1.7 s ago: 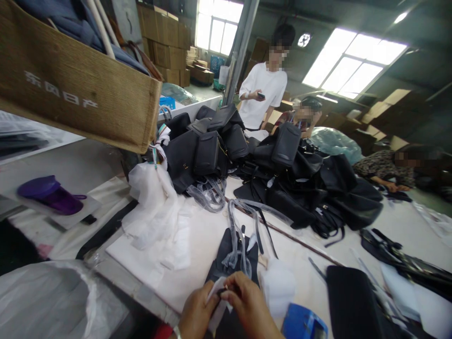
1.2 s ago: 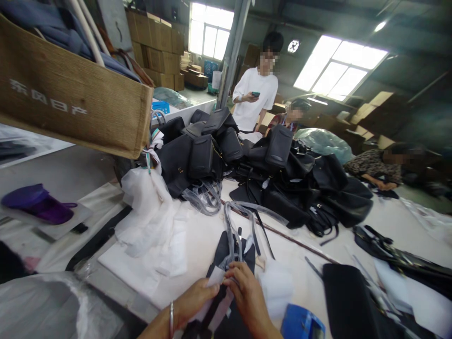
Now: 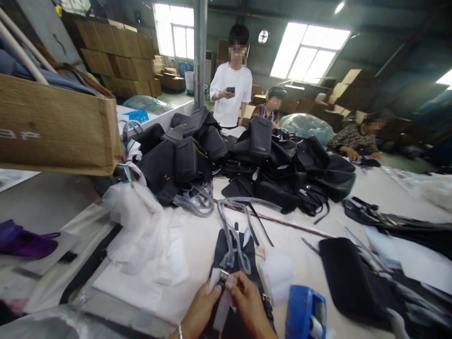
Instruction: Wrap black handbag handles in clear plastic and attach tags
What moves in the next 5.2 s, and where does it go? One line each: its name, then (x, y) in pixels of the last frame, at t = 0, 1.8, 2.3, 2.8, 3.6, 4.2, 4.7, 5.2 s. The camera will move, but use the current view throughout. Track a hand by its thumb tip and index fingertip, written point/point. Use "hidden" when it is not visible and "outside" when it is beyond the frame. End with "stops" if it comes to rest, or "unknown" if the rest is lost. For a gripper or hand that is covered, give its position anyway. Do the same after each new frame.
right hand: (229, 283)/(230, 288) (249, 220)/(246, 217) (256, 218)/(250, 210) (227, 295)/(234, 295) (236, 296)/(234, 287) (236, 298)/(238, 295) stops

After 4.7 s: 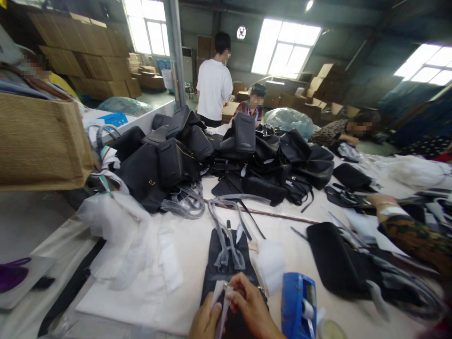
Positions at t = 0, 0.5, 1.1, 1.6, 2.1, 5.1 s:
left hand: (221, 301)/(225, 298) (220, 301)/(225, 296) (224, 298)/(229, 298) (226, 302)/(229, 299) (231, 296)/(223, 301) unknown
right hand: (230, 294)/(232, 292) (230, 294)/(233, 293) (226, 283)/(230, 287) (227, 282)/(227, 291) (233, 283)/(231, 285) outside

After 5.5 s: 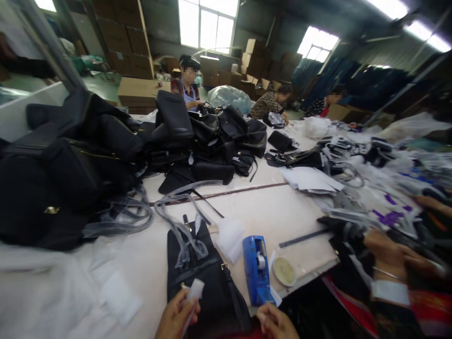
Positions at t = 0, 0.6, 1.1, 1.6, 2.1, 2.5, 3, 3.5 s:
black handbag with buckle straps: (201, 282) (190, 283) (188, 280) (186, 281) (186, 284) (183, 285) (185, 284) (188, 281)
white foam wrapping sheet: (193, 298) (188, 305) (177, 309) (178, 316) (163, 333) (164, 318) (170, 313) (171, 302)
left hand: (198, 298)/(199, 303) (195, 301)/(197, 310) (180, 304)/(189, 305) (183, 302)/(191, 306) (172, 310)/(176, 315) (164, 305)/(174, 305) (157, 315)/(178, 318) (164, 314)/(177, 318)
right hand: (258, 319)/(260, 324) (204, 298)/(198, 303) (191, 293)/(188, 285) (180, 289)/(181, 293) (172, 296)/(174, 302) (181, 285)/(180, 276) (178, 300)/(177, 290) (175, 309)/(175, 301)

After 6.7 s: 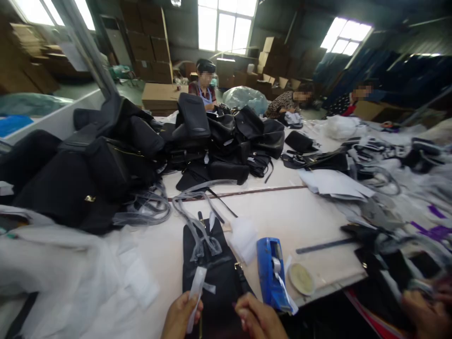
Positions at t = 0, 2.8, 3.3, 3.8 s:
black handbag with buckle straps: (213, 281) (213, 265) (215, 270) (216, 265)
white foam wrapping sheet: (196, 294) hidden (191, 282) (191, 282)
right hand: (234, 311)/(232, 320) (246, 284)/(238, 264) (248, 297)/(243, 278) (250, 250)/(247, 237)

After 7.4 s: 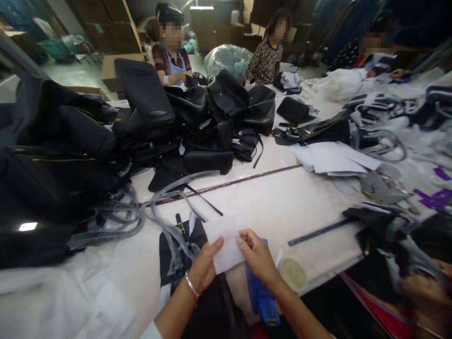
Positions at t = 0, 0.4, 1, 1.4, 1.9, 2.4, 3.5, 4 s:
black handbag with buckle straps: (194, 281) (194, 299) (176, 320) (179, 322) (182, 320) (184, 316) stops
white foam wrapping sheet: (225, 244) (180, 302) (210, 304) (214, 313) (219, 320) (224, 320) (230, 318) (230, 319)
left hand: (222, 238)/(230, 234) (181, 299)/(183, 289) (213, 312)/(217, 287) (218, 318)/(222, 292) (222, 320)/(227, 299) (228, 321)/(235, 300) (233, 302)/(237, 289) (230, 304)/(237, 289)
right hand: (241, 241)/(238, 241) (226, 300)/(229, 299) (216, 317)/(213, 299) (224, 296)/(223, 298) (224, 287)/(222, 285) (230, 292)/(226, 281) (234, 290)/(230, 282) (238, 302)/(225, 287)

